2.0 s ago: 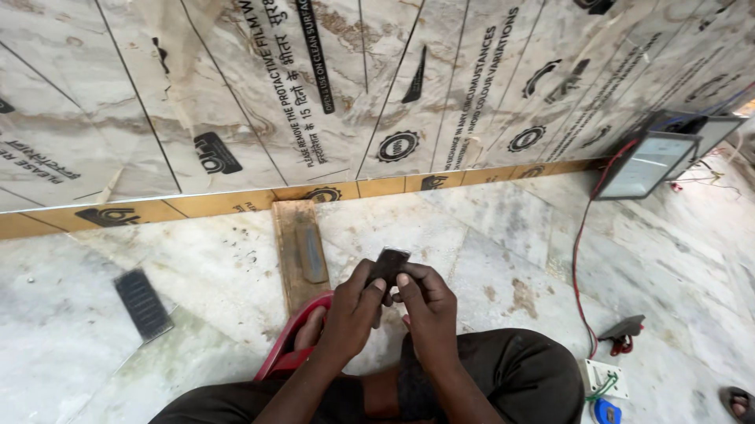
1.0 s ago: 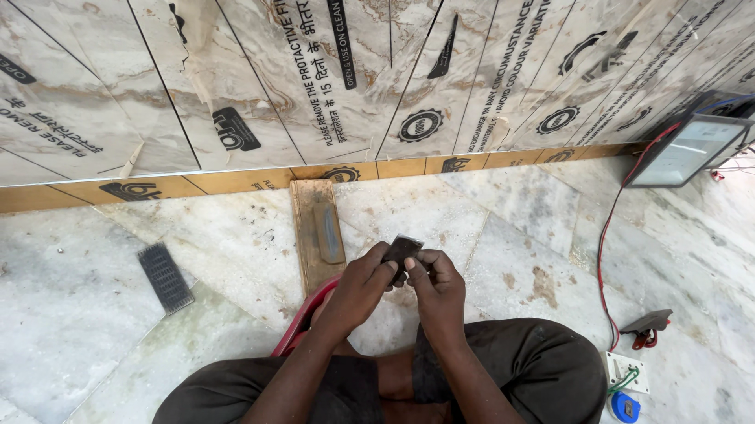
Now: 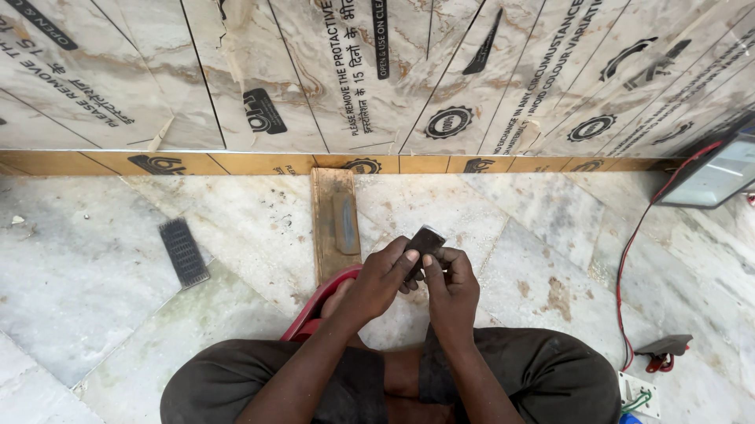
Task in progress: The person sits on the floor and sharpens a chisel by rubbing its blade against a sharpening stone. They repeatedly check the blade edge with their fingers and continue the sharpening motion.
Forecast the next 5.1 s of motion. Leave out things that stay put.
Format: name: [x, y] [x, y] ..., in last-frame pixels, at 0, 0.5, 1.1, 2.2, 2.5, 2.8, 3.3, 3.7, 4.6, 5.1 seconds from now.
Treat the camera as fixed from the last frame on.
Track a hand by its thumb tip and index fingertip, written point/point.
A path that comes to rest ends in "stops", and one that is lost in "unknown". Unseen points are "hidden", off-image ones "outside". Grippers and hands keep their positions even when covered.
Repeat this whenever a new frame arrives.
wide steel chisel with brown wooden handle: [396, 272] [398, 270] [395, 270] [391, 273] [388, 262] [394, 259] [416, 231] [409, 221] [402, 213] [403, 214]
left hand: [416, 252]/[423, 258] [412, 255]/[418, 258] [406, 252]/[415, 258] [411, 247]/[417, 254] [406, 242]/[407, 242] [394, 233]/[408, 230] [328, 227]/[325, 222] [312, 229]/[308, 205] [344, 259]/[338, 223] [341, 252]/[337, 221]
right hand: [427, 259]/[429, 256] [427, 258]/[430, 254] [420, 259]/[425, 256] [420, 253]/[425, 250] [407, 260]/[410, 243] [396, 259]/[401, 226] [371, 223]/[369, 209] [363, 231]/[356, 218] [356, 230]/[355, 223] [356, 229]/[355, 220]

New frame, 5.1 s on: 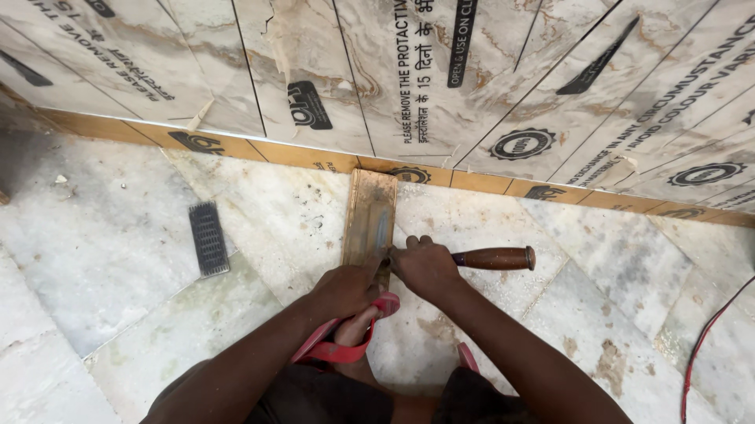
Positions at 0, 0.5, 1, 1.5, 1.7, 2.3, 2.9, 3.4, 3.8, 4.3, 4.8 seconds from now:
wide steel chisel with brown wooden handle: [454, 260] [457, 260] [458, 271] [452, 272] [446, 241] [443, 258] [453, 280] [454, 280] [449, 277] [451, 280] [457, 278]
left hand: [376, 290]/[378, 252] [387, 281]/[383, 255] [387, 291]/[384, 252] [386, 300]/[387, 244] [394, 278]/[386, 224] [390, 300]/[387, 238] [385, 318]/[389, 255] [387, 319]/[389, 258] [392, 312]/[389, 256] [391, 313]/[386, 254] [398, 309]/[390, 256]
right hand: [397, 267]/[398, 254] [397, 257]/[395, 244] [399, 264]/[400, 254] [400, 260]/[399, 248] [399, 240]/[400, 233] [399, 253]/[398, 244] [403, 264]/[398, 250] [403, 265]/[400, 248] [400, 264]/[398, 251] [401, 266]/[396, 249] [408, 262]/[402, 247]

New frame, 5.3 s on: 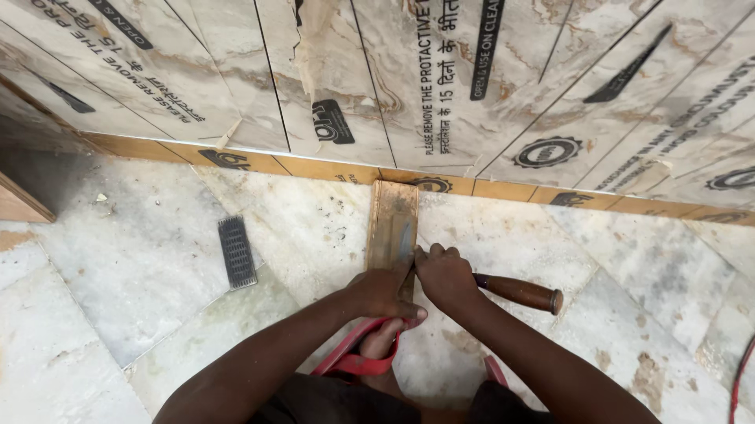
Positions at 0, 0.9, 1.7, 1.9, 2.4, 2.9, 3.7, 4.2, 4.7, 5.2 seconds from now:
wide steel chisel with brown wooden handle: [479, 280] [471, 278] [475, 256] [477, 293] [474, 297] [472, 296] [473, 257] [472, 257] [478, 242] [476, 335]
left hand: [421, 311]/[410, 250] [420, 312]/[404, 252] [429, 288]/[407, 230] [414, 322]/[403, 262] [419, 325]/[400, 260] [419, 324]/[401, 265] [427, 293]/[406, 235] [425, 296]/[404, 239] [431, 280]/[417, 217] [460, 281]/[456, 273]
right hand: [427, 263]/[423, 247] [423, 267]/[418, 252] [427, 247]/[423, 231] [424, 280]/[416, 259] [420, 277]/[414, 256] [417, 277]/[414, 260] [422, 248]/[418, 232] [420, 249]/[417, 236] [427, 234]/[426, 220] [500, 279]/[458, 291]

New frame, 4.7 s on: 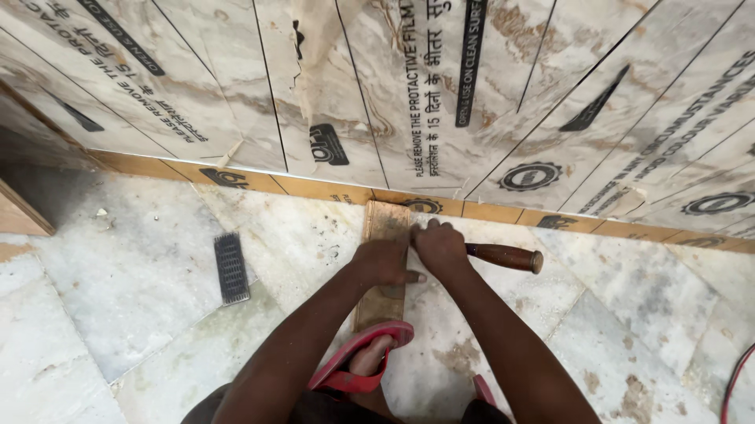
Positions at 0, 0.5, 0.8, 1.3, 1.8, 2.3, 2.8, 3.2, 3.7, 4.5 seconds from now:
wide steel chisel with brown wooden handle: [470, 249] [466, 335] [448, 339] [441, 340] [441, 342] [439, 342] [438, 343] [442, 370] [459, 402] [433, 378]
left hand: [424, 284]/[411, 224] [450, 282]/[447, 276] [444, 290]/[443, 298] [442, 290]/[451, 285] [443, 293]/[454, 282] [442, 294]/[451, 286] [447, 298]/[443, 290] [460, 337]/[455, 330] [455, 376]/[456, 370] [435, 358]/[433, 352]
right hand: [420, 240]/[420, 227] [489, 281]/[449, 293] [477, 291]/[438, 298] [473, 293]/[432, 299] [472, 294]/[432, 304] [474, 296]/[429, 302] [480, 306]/[430, 307] [441, 354]/[424, 335] [448, 400]/[436, 382] [421, 380]/[418, 364]

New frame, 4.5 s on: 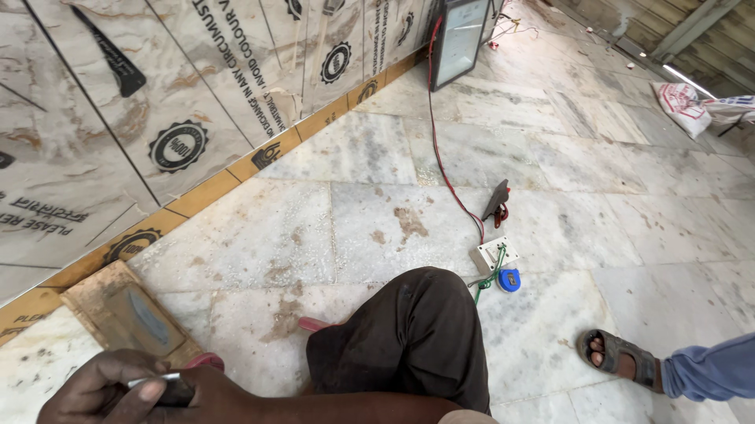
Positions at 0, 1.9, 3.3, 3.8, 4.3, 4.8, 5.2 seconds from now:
wide steel chisel with brown wooden handle: [171, 395] hidden hidden hidden hidden outside outside
right hand: [148, 414]/[149, 401] outside unknown

